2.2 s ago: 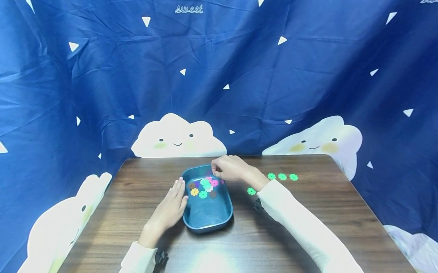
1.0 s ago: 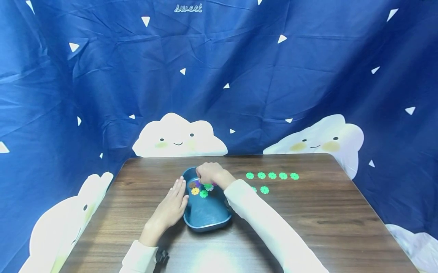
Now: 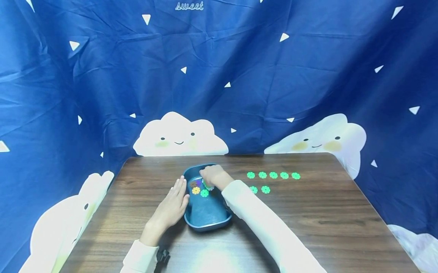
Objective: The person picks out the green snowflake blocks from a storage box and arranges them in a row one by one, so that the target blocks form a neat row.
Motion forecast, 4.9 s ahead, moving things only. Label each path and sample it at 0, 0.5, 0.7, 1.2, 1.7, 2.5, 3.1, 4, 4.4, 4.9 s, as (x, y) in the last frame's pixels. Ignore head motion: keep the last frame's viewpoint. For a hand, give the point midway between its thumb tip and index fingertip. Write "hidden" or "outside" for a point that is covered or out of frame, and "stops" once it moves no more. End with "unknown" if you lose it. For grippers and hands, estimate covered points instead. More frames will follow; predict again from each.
green snowflake block: (205, 182) (205, 182) (204, 181) (207, 177) (220, 174) (250, 172) (267, 176) (279, 188) stops
right hand: (211, 181) (211, 180) (210, 180) (213, 177) (225, 174) (256, 172) (274, 177) (283, 189) stops

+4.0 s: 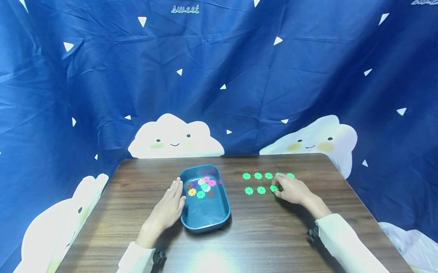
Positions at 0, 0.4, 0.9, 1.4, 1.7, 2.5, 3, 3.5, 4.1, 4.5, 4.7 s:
right hand: (278, 189) (277, 190) (277, 190) (277, 189) (277, 187) (261, 181) (241, 176) (219, 177) (203, 180) (206, 183) (209, 184)

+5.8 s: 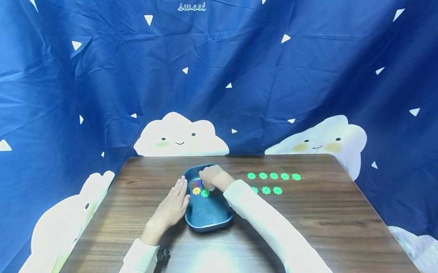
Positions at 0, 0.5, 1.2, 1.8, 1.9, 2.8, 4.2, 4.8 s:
green snowflake block: hidden (208, 178) (238, 171) (263, 172) (267, 174) (290, 184) (289, 190) (289, 190)
right hand: (211, 183) (214, 177) (242, 170) (268, 174) (272, 175) (294, 185) (293, 190) (288, 184)

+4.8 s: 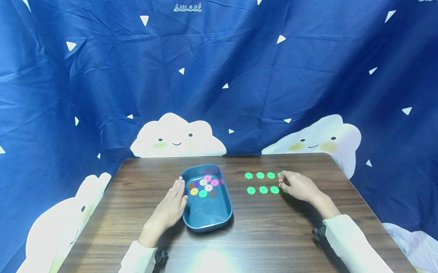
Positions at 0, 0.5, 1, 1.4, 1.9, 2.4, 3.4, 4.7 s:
right hand: (285, 183) (259, 176) (230, 174) (215, 176) (206, 181) (203, 188) stops

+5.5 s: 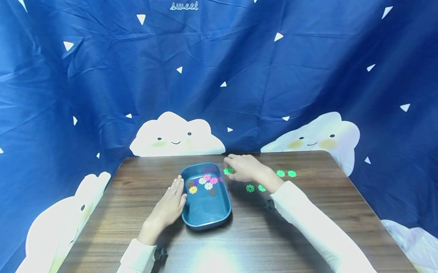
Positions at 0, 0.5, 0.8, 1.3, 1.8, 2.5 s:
green snowflake block: (229, 171) (260, 170) (274, 174) (296, 179) (298, 185) (297, 186)
right hand: (232, 172) (263, 171) (280, 176) (299, 180) (302, 186) (301, 187)

